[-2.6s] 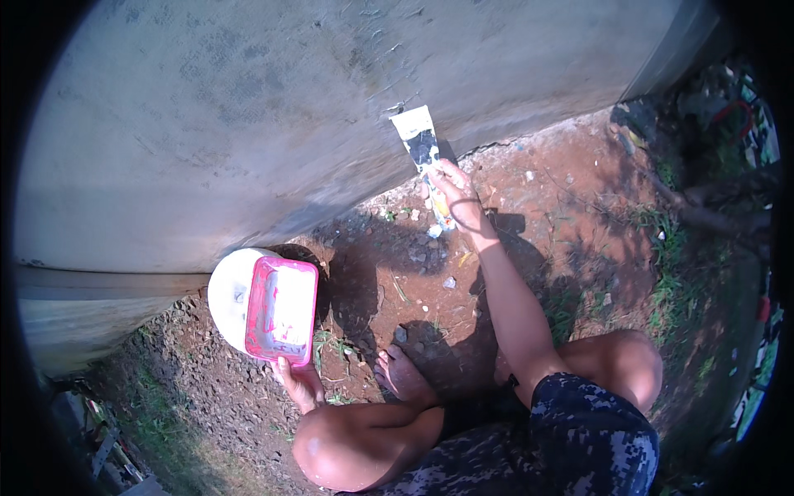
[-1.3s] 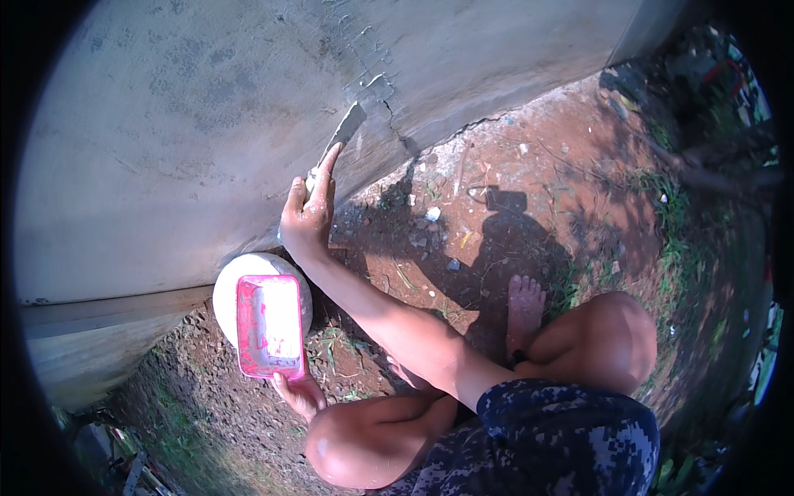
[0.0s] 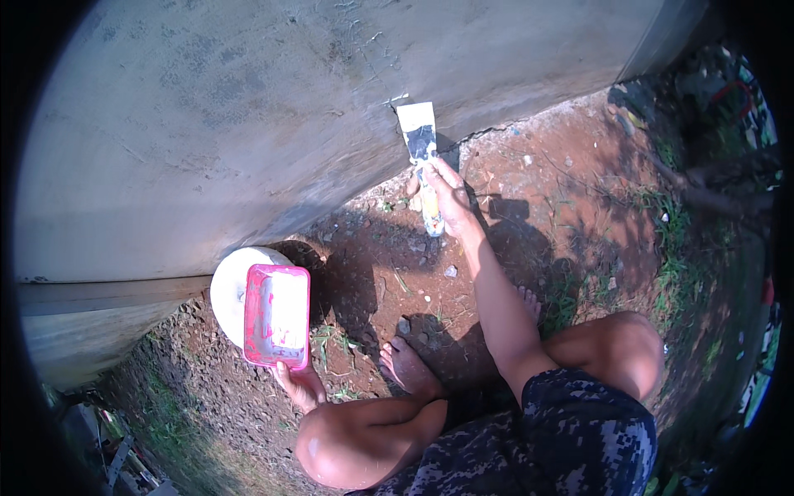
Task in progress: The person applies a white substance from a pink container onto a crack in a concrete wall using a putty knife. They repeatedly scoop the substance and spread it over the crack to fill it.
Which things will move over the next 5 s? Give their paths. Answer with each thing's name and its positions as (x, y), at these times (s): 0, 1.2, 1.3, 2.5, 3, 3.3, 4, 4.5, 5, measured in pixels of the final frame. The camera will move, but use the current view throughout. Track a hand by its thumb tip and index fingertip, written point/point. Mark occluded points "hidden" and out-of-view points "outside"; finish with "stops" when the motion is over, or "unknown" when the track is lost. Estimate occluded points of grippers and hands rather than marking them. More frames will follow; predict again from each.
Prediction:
putty knife with orange and grey handle: (424, 167) (347, 164) (360, 165) (345, 156) (317, 257) (348, 232) (352, 270) (354, 287) (354, 225)
pink rectangular plastic container: (277, 315) (274, 311) (273, 310) (276, 310) (276, 285) (291, 265) (324, 261) (321, 263) (294, 269)
left hand: (278, 364)/(266, 346) (273, 362)/(264, 343) (273, 362)/(263, 343) (276, 361)/(265, 342) (286, 338)/(258, 313) (306, 324)/(264, 287) (333, 321)/(286, 281) (331, 321)/(290, 284) (292, 325)/(280, 300)
right hand: (423, 164)/(413, 161) (325, 177)/(372, 142) (337, 170)/(389, 140) (313, 176)/(365, 128) (330, 275)/(324, 258) (356, 242)/(346, 233) (349, 276)/(360, 270) (348, 292)/(355, 294) (362, 236)/(356, 233)

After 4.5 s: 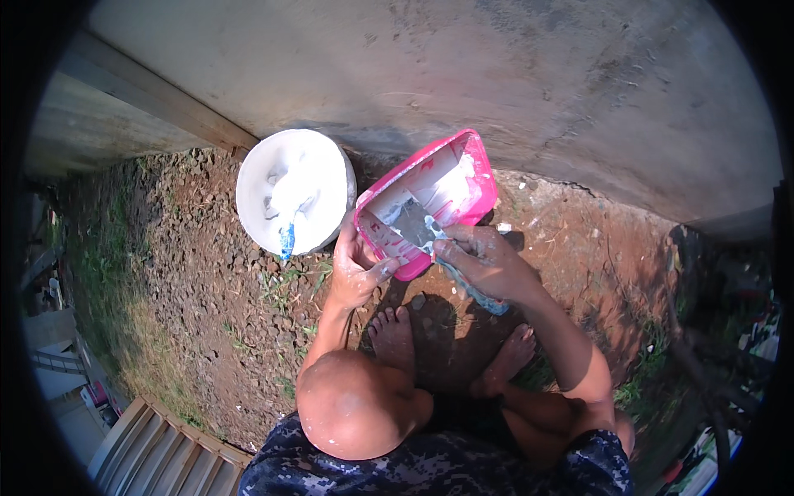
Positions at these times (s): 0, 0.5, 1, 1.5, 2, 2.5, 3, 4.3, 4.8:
putty knife with orange and grey handle: (442, 247) (485, 193) (532, 152) (499, 126) (529, 129) (508, 109) (497, 117) (435, 252) (434, 246)
pink rectangular plastic container: (426, 203) (376, 188) (348, 190) (348, 191) (353, 193) (358, 195) (366, 200) (415, 194) (418, 191)
left hand: (400, 265)/(370, 200) (342, 242)/(333, 207) (312, 242)/(305, 211) (312, 244)/(302, 210) unknown
right hand: (438, 248)/(433, 252) (489, 209)/(477, 201) (505, 151)/(554, 150) (480, 120)/(531, 125) (489, 120)/(544, 128) (474, 113)/(531, 112) (477, 114)/(538, 105) (437, 251)/(430, 257) (437, 243)/(426, 257)

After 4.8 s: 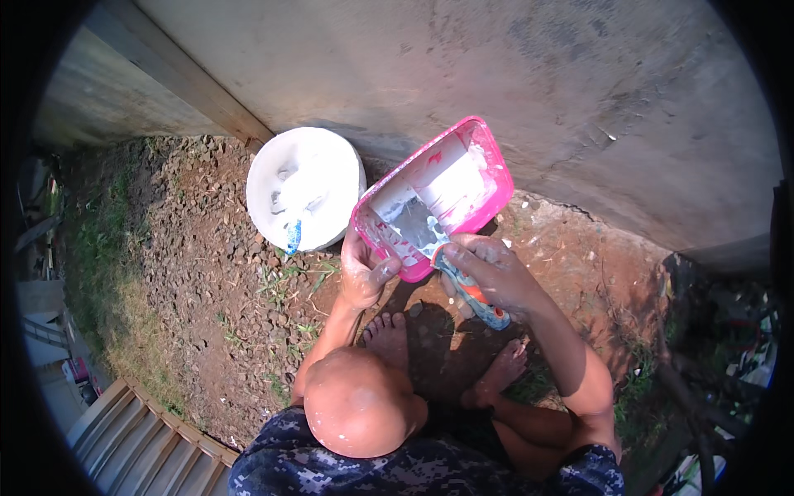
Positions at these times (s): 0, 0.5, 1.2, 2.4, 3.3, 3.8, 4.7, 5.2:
putty knife with orange and grey handle: (443, 252) (459, 245) (551, 130) (552, 154) (562, 110) (548, 191) (512, 151) (585, 148)
pink rectangular plastic container: (432, 198) (428, 196) (359, 182) (377, 187) (374, 189) (377, 192) (385, 195) (386, 198)
left hand: (399, 264)/(376, 200) (388, 254)/(371, 202) (323, 235)/(313, 203) (345, 237)/(331, 201) (342, 239)/(331, 205) (343, 238)/(336, 208) (356, 236)/(346, 205) (356, 238)/(344, 205)
right hand: (447, 249)/(434, 262) (478, 244)/(462, 253) (510, 126)/(565, 135) (523, 131)/(567, 151) (548, 87)/(577, 120) (527, 181)/(548, 170) (494, 174)/(529, 140) (565, 157)/(593, 139)

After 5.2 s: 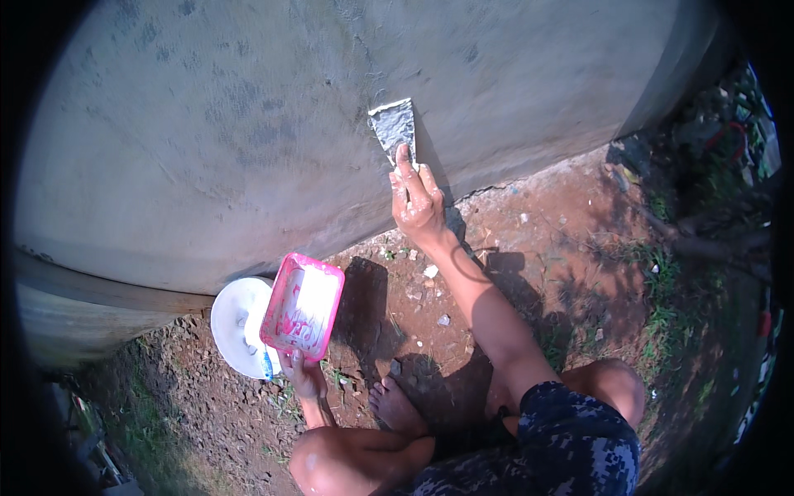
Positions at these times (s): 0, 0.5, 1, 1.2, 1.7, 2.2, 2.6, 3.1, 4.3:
putty knife with orange and grey handle: (403, 161) (392, 101) outside (441, 78) (318, 97) (322, 90) (366, 156) (374, 56) (412, 157)
right hand: (396, 182)/(401, 149) (384, 130)/(387, 79) unknown

